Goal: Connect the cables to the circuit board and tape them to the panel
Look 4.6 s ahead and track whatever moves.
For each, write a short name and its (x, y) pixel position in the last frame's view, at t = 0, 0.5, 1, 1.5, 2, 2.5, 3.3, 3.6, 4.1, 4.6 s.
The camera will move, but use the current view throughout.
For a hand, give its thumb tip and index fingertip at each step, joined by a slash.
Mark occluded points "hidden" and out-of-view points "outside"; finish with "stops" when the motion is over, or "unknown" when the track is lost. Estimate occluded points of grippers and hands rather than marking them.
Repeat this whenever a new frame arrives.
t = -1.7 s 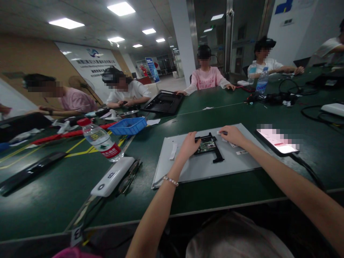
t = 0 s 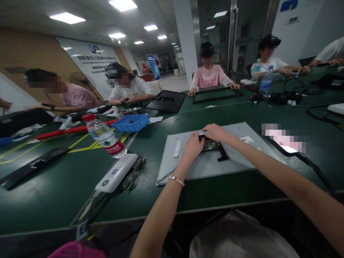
white tape strip: (177, 148) (177, 148) (177, 148) (177, 148) (177, 148) (177, 148) (178, 148) (184, 145) (188, 151) (190, 155)
short cable with white connector: (235, 140) (234, 139) (230, 140) (224, 142) (223, 142) (223, 141) (223, 140) (223, 140) (222, 141) (224, 144)
left hand: (203, 138)/(200, 133) (204, 138)/(200, 132) (203, 137)/(203, 128) (215, 142)/(220, 136) (220, 148)/(224, 145) (219, 147)/(223, 141) (181, 143)/(182, 141) (181, 135)/(181, 135) (186, 143)/(187, 139) (189, 152)/(190, 148)
right hand: (207, 134)/(203, 132) (231, 138)/(230, 135) (230, 138)/(227, 139) (226, 141)/(224, 141) (224, 142)/(222, 142) (225, 141)/(222, 141) (225, 139)/(222, 140) (224, 138)/(221, 139) (223, 139)/(220, 140) (197, 158)/(194, 156)

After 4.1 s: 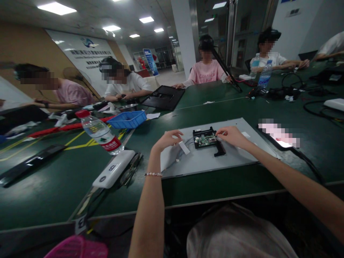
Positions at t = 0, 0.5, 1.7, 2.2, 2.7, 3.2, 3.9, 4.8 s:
white tape strip: (184, 147) (186, 151) hidden hidden (187, 154) (187, 152) (187, 150) (186, 148)
left hand: (182, 139)/(183, 136) (185, 148)/(186, 144) (183, 136)/(183, 136) (185, 134)/(182, 137) (186, 134)/(182, 137) (185, 135)/(182, 137) (186, 133)/(182, 137) (192, 136)/(184, 136)
right hand: (219, 135)/(216, 136) (193, 154)/(190, 153) (191, 181)/(188, 165) (192, 180)/(189, 166) (195, 177)/(189, 166) (221, 135)/(218, 134) (224, 135)/(223, 136) (205, 132)/(203, 129)

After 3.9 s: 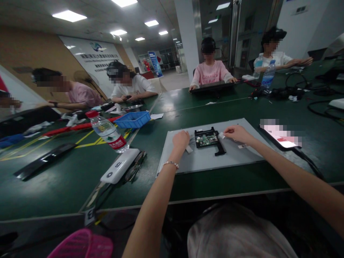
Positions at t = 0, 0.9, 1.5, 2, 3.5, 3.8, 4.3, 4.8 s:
white tape strip: (189, 148) (188, 147) hidden hidden hidden (180, 141) stops
short cable with white connector: (223, 135) hidden hidden (234, 139) (234, 139) (234, 139) hidden hidden
left hand: (188, 132)/(184, 136) (194, 136)/(186, 136) unknown
right hand: (224, 135)/(224, 136) (207, 132)/(204, 128) (212, 124)/(209, 126) (227, 127)/(222, 127) (226, 130)/(223, 128) (225, 130)/(222, 127) (223, 133)/(218, 129) (224, 129)/(221, 129)

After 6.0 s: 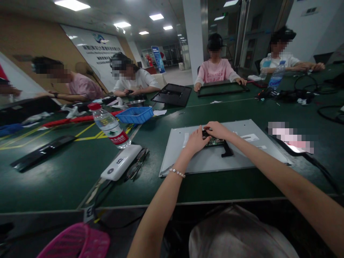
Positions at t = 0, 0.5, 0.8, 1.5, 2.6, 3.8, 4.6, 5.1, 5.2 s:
white tape strip: (186, 139) (186, 139) (186, 139) (186, 139) (186, 139) (186, 139) (184, 141) (189, 138) (193, 141)
short cable with white connector: hidden (240, 136) (240, 137) (240, 136) (227, 137) stops
left hand: (209, 137)/(202, 126) (210, 136)/(202, 126) (210, 136)/(202, 125) (210, 135)/(203, 123) (224, 144)/(228, 137) (213, 135)/(216, 128) (186, 136)/(189, 135) (188, 130)/(188, 132) (191, 133)/(190, 135)
right hand: (207, 130)/(204, 130) (236, 130)/(233, 127) (238, 135)/(235, 131) (237, 132)/(235, 133) (229, 138)/(226, 136) (230, 133)/(226, 133) (230, 133)/(226, 134) stops

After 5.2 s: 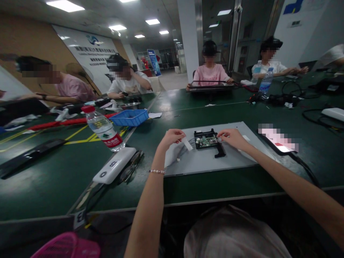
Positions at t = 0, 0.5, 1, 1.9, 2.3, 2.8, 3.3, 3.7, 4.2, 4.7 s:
white tape strip: (187, 143) (189, 146) (191, 148) (188, 145) (187, 144) (187, 143) (179, 143) hidden hidden hidden
short cable with white connector: (219, 138) (219, 138) (220, 138) (221, 138) (221, 138) (222, 140) (233, 138) (233, 139) (234, 140) (235, 141)
left hand: (186, 136)/(185, 138) (190, 141)/(190, 140) (191, 148)/(187, 143) (182, 131)/(180, 134) (184, 134)/(182, 137) (181, 139)/(184, 138) (177, 137)/(180, 135) (184, 135)/(185, 132) (186, 137)/(187, 134) (196, 135)/(193, 126)
right hand: (222, 137)/(217, 138) (222, 137)/(218, 138) (223, 138)/(218, 139) (225, 137)/(220, 137) (224, 137)/(220, 137) (222, 141)/(221, 141) (230, 133)/(228, 131) (209, 131)/(206, 127) (205, 126)/(203, 128) (224, 128)/(221, 128)

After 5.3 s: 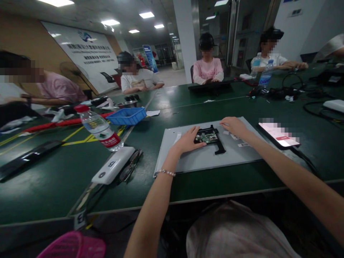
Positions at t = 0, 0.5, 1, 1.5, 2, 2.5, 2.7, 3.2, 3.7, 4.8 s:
white tape strip: (178, 138) (178, 138) (178, 138) (178, 138) (178, 138) (178, 138) (178, 138) (178, 138) (178, 138) (176, 145)
short cable with white connector: (234, 137) (234, 137) (234, 137) (232, 136) (227, 132) (222, 135) (222, 133) (220, 136) (223, 133) (222, 133)
left hand: (205, 145)/(200, 127) (205, 145)/(200, 128) (205, 145)/(200, 128) (206, 145)/(200, 128) (205, 144)/(200, 128) (215, 142)/(216, 130) (218, 143)/(219, 132) (221, 145)/(222, 138) (214, 141)/(216, 130) (177, 137)/(178, 137)
right hand: (222, 125)/(219, 126) (209, 129)/(206, 130) (212, 125)/(210, 124) (228, 134)/(227, 132) (227, 133)/(225, 131) (223, 135)/(222, 135) (223, 133)/(222, 134) (221, 137)/(219, 137) (225, 131)/(223, 131) (225, 132)/(221, 132)

